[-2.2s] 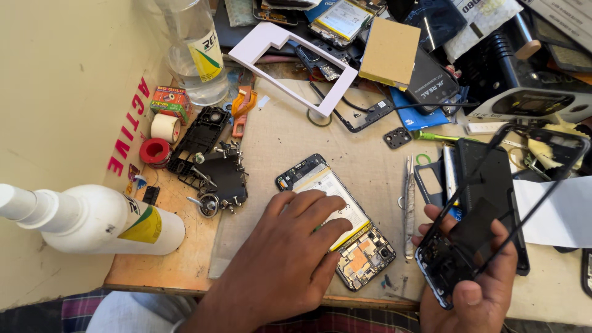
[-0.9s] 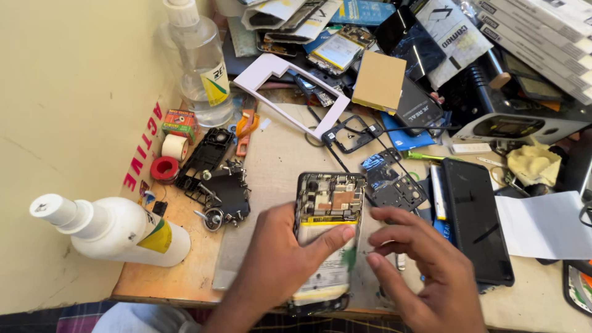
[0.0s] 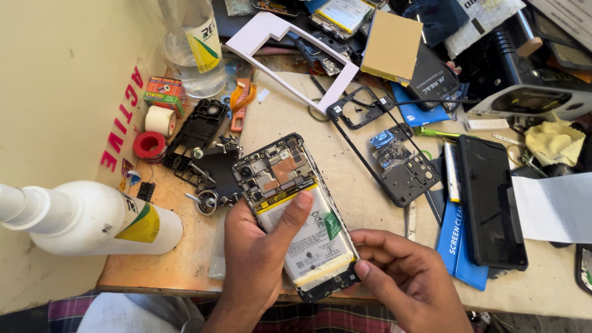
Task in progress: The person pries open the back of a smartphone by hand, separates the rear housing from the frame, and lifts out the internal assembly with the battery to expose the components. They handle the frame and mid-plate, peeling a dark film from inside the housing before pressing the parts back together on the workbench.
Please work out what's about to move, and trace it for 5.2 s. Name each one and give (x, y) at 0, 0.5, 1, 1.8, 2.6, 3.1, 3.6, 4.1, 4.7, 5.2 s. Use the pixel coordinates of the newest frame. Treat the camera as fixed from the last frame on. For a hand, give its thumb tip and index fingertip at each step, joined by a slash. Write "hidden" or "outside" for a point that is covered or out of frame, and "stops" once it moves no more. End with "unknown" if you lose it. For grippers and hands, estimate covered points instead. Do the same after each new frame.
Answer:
opened smartphone with exposed battery: (296, 218) (294, 220) (294, 224) (293, 235) (299, 238) (299, 233) (303, 236) (307, 239) (303, 237) (295, 238)
left hand: (304, 198)/(304, 185) (306, 201)/(304, 192) (308, 212)/(307, 198) (309, 224)/(309, 213) (319, 234)/(317, 210) (322, 225)/(323, 205) (317, 220)/(322, 204) (320, 226)/(324, 205) (314, 218)/(313, 198) (307, 219)/(299, 197)
right hand: (359, 267)/(345, 238) (352, 258)/(339, 241) (349, 254)/(345, 257) (342, 247)/(335, 256) (343, 231)/(340, 239) (341, 219)/(342, 211) (341, 228)/(330, 206) (344, 236)/(335, 208) (326, 237)/(326, 189) (319, 238)/(316, 187)

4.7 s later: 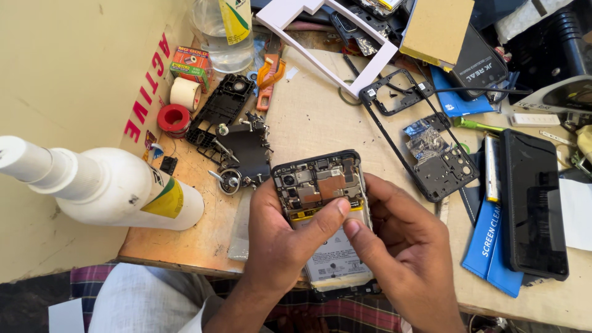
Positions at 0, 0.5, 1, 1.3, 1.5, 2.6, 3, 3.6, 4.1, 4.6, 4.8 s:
opened smartphone with exposed battery: (327, 226) (318, 226) (326, 226) (328, 227) (331, 228) (327, 216) (357, 259) (329, 255) (315, 227) stops
left hand: (341, 207)/(341, 186) (333, 207)/(326, 184) (338, 207)/(330, 183) (340, 206)/(333, 185) (345, 208)/(335, 184) (333, 186)/(329, 164) (300, 232)/(335, 156) (282, 264)/(282, 216) (281, 219)/(286, 189) (290, 226)/(287, 192) (289, 228)/(285, 196)
right hand: (351, 227)/(354, 177) (344, 228)/(343, 175) (349, 224)/(349, 174) (356, 222)/(352, 177) (374, 199)/(361, 173) (356, 212)/(352, 174) (374, 241)/(355, 186) (336, 225)/(337, 214) (365, 247)/(349, 232) (365, 253)/(351, 245) (360, 254)/(347, 247)

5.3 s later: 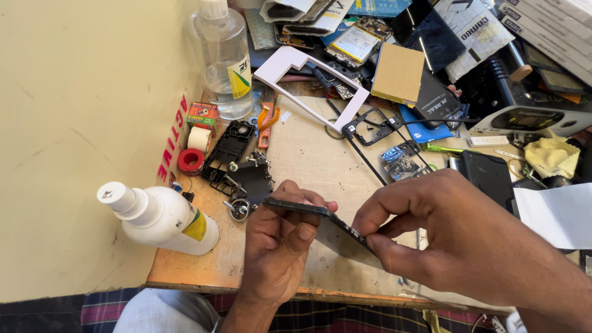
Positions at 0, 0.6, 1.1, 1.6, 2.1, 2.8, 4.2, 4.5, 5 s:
opened smartphone with exposed battery: (328, 232) (327, 235) (336, 233) (306, 223) (291, 222) (290, 223) (289, 221) (290, 221) (286, 226)
black phone housing frame with dark film: (392, 158) (392, 158) (392, 158) (392, 158) (392, 158) (369, 178) (357, 175) (364, 175) (385, 175)
left hand: (314, 233)/(308, 208) (313, 235)/(308, 213) (316, 230)/(312, 206) (274, 194)/(282, 160) (242, 188)/(284, 160) (230, 191)/(282, 158) (232, 191)/(280, 157) (231, 191)/(281, 157) (206, 200)/(278, 153)
right hand: (373, 248)/(361, 242) (373, 254)/(365, 246) (378, 246)/(365, 241) (397, 178)/(409, 160) (399, 181)/(423, 134) (407, 180)/(339, 162) (407, 161)/(356, 153) (420, 159)/(353, 152) (444, 172)/(368, 146)

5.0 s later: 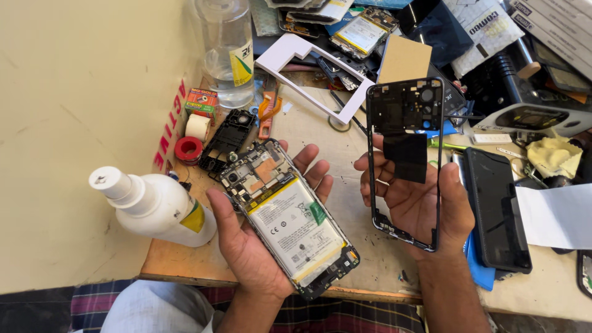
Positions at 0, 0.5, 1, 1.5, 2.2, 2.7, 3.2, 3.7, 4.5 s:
opened smartphone with exposed battery: (288, 218) (286, 218) (285, 215) (294, 214) (317, 201) (330, 206) (333, 213) stops
black phone housing frame with dark film: (404, 164) (408, 164) (453, 168) (463, 175) (432, 178) (476, 175) (412, 176) (348, 175) (364, 192)
left hand: (205, 189)/(281, 142) (214, 186)/(283, 144) (220, 180)/(285, 148) (238, 173)/(297, 150) (309, 124)/(327, 135) (340, 141)/(320, 132) (357, 174)/(368, 167) (317, 178)/(323, 174) (337, 204)/(332, 178)
right hand: (457, 166)/(375, 137) (463, 157)/(372, 143) (496, 154)/(409, 148) (493, 152)/(430, 155) (509, 182)/(398, 155) (527, 167)/(435, 172) (481, 170)/(375, 169) (371, 245)/(370, 233) (347, 259)/(353, 245)

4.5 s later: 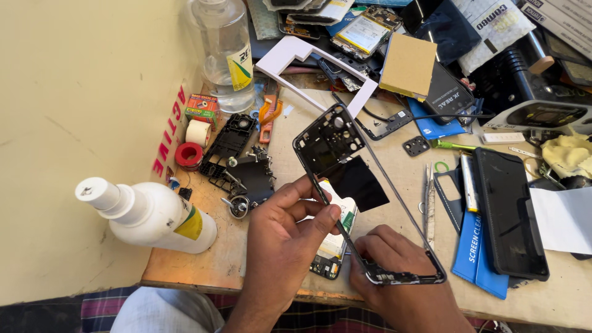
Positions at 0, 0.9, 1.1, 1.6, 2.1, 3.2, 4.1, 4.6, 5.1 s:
black phone housing frame with dark film: (365, 196) (334, 178) (339, 176) (362, 193) (360, 199) (363, 204) (363, 207) (372, 219) (377, 223)
left hand: (338, 209)/(334, 182) (310, 192)/(309, 177) (313, 192)/(309, 175) (360, 223)/(333, 191) (379, 236)/(344, 201) (381, 242)/(352, 211) (382, 245)/(350, 207) (391, 257)/(324, 164) (391, 267)/(339, 170)
right hand: (351, 266)/(358, 251) (364, 268)/(365, 244) (390, 261)/(391, 247) (400, 182)/(406, 177) (377, 178)/(384, 177) (376, 178)/(376, 174) (374, 181)/(371, 181) (377, 187)/(373, 188) (383, 191)/(374, 192)

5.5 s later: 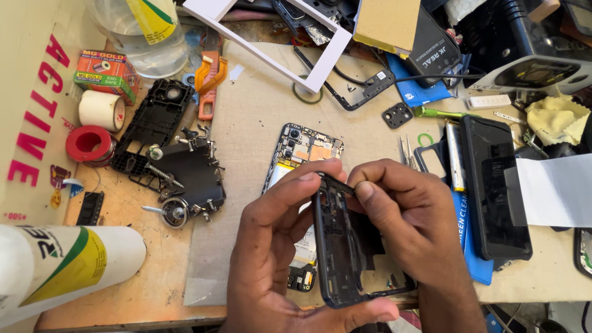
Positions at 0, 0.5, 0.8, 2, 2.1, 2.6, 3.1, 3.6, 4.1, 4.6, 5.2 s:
black phone housing frame with dark film: (361, 240) (360, 235) (363, 239) (357, 235) (357, 236) (353, 235) (354, 235) (353, 237) (350, 235) (360, 245) (352, 254)
left hand: (402, 309)/(310, 176) (402, 297)/(307, 175) (394, 300)/(319, 186) (405, 286)/(294, 170) (405, 287)/(294, 169) (381, 293)/(290, 166) (391, 291)/(292, 167) (382, 292)/(291, 168) (380, 286)/(286, 168) (404, 309)/(301, 181) (341, 319)/(284, 158)
right hand: (364, 187)/(351, 190) (359, 186)/(361, 180) (362, 183)/(365, 176) (366, 201)/(365, 183) (363, 197)/(365, 184) (367, 192)/(358, 180) (359, 199)/(358, 188) (360, 200)/(359, 192) (365, 205)/(358, 192) (367, 208)/(368, 201) (414, 204)/(373, 207)

